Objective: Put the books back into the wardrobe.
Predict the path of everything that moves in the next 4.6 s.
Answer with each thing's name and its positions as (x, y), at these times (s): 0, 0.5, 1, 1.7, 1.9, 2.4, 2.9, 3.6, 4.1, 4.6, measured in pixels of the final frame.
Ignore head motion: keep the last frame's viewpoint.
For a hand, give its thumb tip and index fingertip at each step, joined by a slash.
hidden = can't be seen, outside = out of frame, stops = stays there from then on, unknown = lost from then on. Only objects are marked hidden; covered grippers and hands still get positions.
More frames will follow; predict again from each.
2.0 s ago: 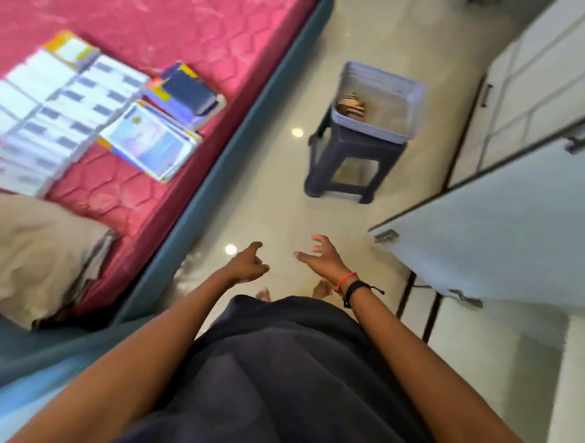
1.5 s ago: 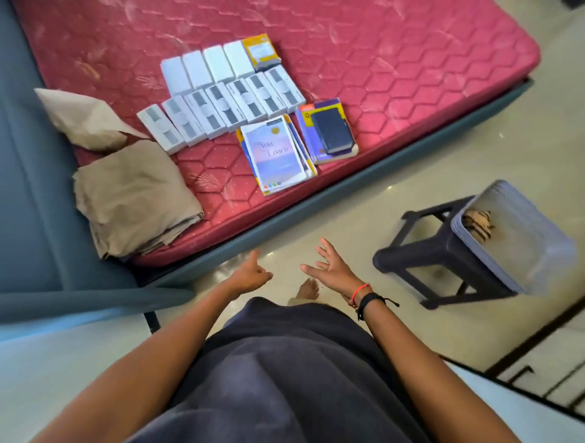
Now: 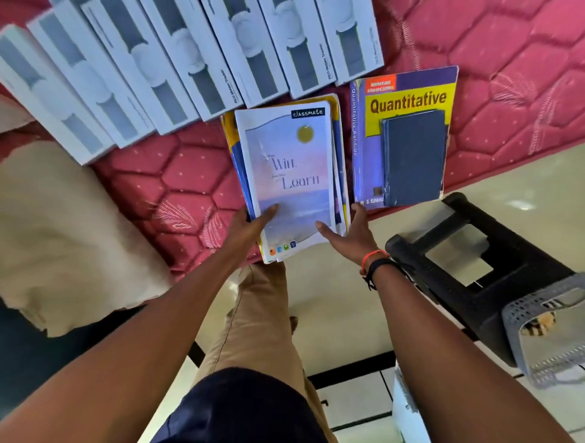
stack of Classmate notebooks: (291, 178) (279, 214) (331, 329) outside outside outside outside outside outside outside
left hand: (278, 209)/(273, 207) (257, 237)/(259, 226) (299, 372)/(305, 364) outside outside outside outside outside outside outside
right hand: (318, 224)/(353, 205) (325, 233)/(337, 265) (362, 351)/(354, 347) outside outside outside outside outside outside outside

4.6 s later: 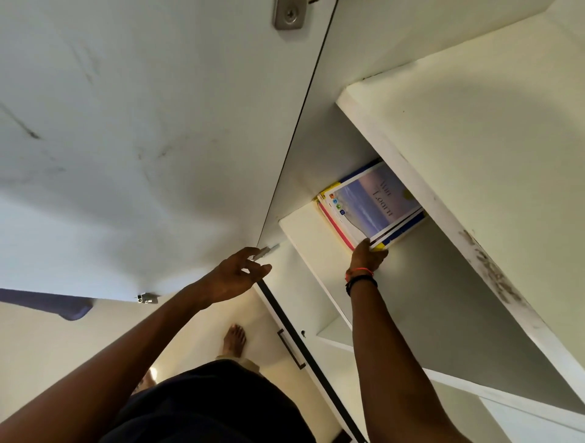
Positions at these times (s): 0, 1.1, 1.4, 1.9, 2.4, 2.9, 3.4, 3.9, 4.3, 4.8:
stack of Classmate notebooks: (373, 206) hidden hidden hidden hidden hidden hidden hidden hidden (335, 214)
left hand: (269, 267)/(264, 256) outside outside outside outside outside outside unknown
right hand: (361, 241)/(381, 247) outside/(52, 421) outside outside outside outside outside outside outside outside

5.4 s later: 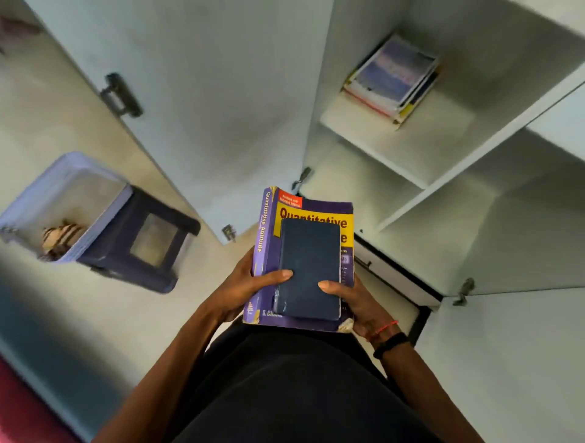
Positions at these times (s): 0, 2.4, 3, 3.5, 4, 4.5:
purple Quantitative book with dark diary: (303, 260) (417, 51) (411, 38) (423, 34) (438, 30) hidden
left hand: (291, 271)/(282, 246) (386, 115)/(365, 116) (324, 150)/(311, 137) (339, 125)/(320, 110) (342, 150)/(320, 144) (273, 282)/(250, 286)
right hand: (316, 287)/(314, 263) (424, 67)/(426, 88) (386, 78)/(388, 77) (388, 67)/(400, 64) (370, 101)/(363, 105) (275, 241)/(276, 229)

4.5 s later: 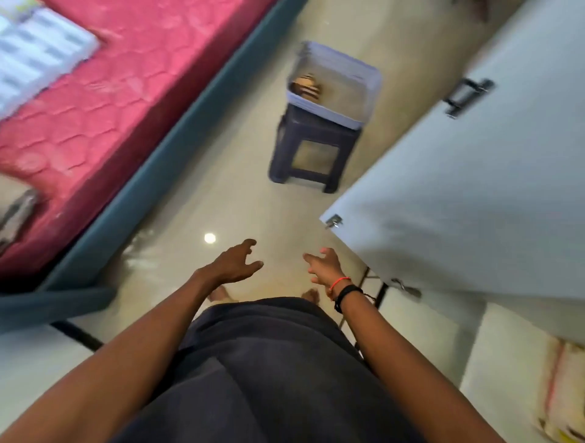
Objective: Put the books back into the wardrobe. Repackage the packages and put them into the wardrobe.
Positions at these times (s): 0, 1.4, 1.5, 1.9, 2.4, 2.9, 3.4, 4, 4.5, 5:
left hand: (263, 263)/(254, 242) outside outside outside outside outside outside outside outside outside
right hand: (304, 255)/(317, 252) outside outside outside outside outside outside outside outside outside

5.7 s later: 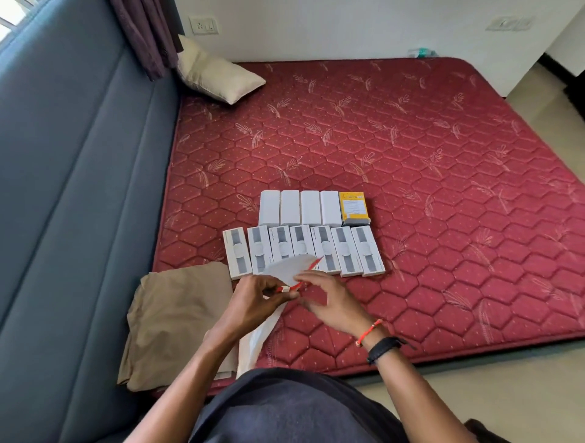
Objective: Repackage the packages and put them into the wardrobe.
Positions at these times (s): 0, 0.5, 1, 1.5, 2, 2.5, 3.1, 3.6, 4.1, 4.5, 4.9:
translucent pouch with red zipper: (274, 297) (290, 306) (307, 309) (293, 303) (296, 302) (302, 291) (302, 299) (307, 298) (307, 315) (299, 318) (302, 309)
left hand: (300, 294)/(293, 298) (280, 281)/(276, 283) (287, 287)/(285, 283) (260, 268)/(255, 278) (247, 286)/(235, 296) (252, 276)/(239, 292) (248, 302)/(244, 314) (256, 287)/(253, 276) (254, 307)/(244, 314) (254, 330)/(254, 317) (253, 300)/(255, 311)
right hand: (300, 299)/(294, 275) (293, 283)/(290, 285) (317, 293)/(312, 293) (345, 313)/(347, 313) (357, 306)/(358, 306) (366, 293)/(364, 297) (353, 305)/(352, 313) (360, 307)/(359, 290) (357, 326)/(357, 321) (350, 336)/(352, 328) (356, 313)/(358, 323)

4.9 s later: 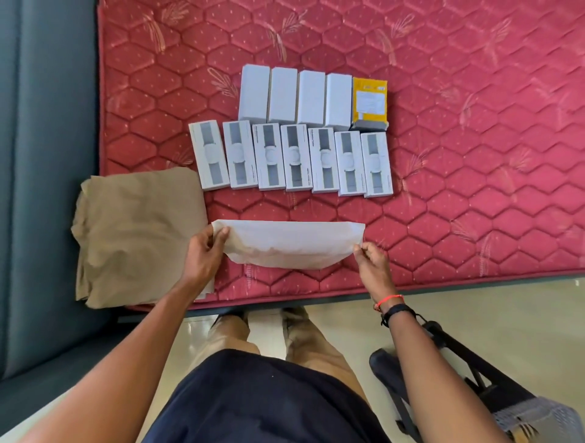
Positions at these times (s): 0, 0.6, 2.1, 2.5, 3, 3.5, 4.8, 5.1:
translucent pouch with red zipper: (288, 243) (280, 246) (274, 262) (280, 266) (283, 264) (269, 276) (278, 355) outside
left hand: (226, 228)/(228, 242) (228, 247)/(228, 244) (278, 273)/(283, 267) (243, 284)/(244, 277) (238, 264)/(233, 267) (205, 269)/(204, 277) (278, 353)/(262, 354) (290, 442)/outside
right hand: (355, 248)/(355, 259) (334, 252)/(335, 258) (322, 288)/(311, 273) (341, 294)/(328, 282) (337, 270)/(334, 266) (317, 256)/(311, 252) (348, 403)/(380, 373) outside

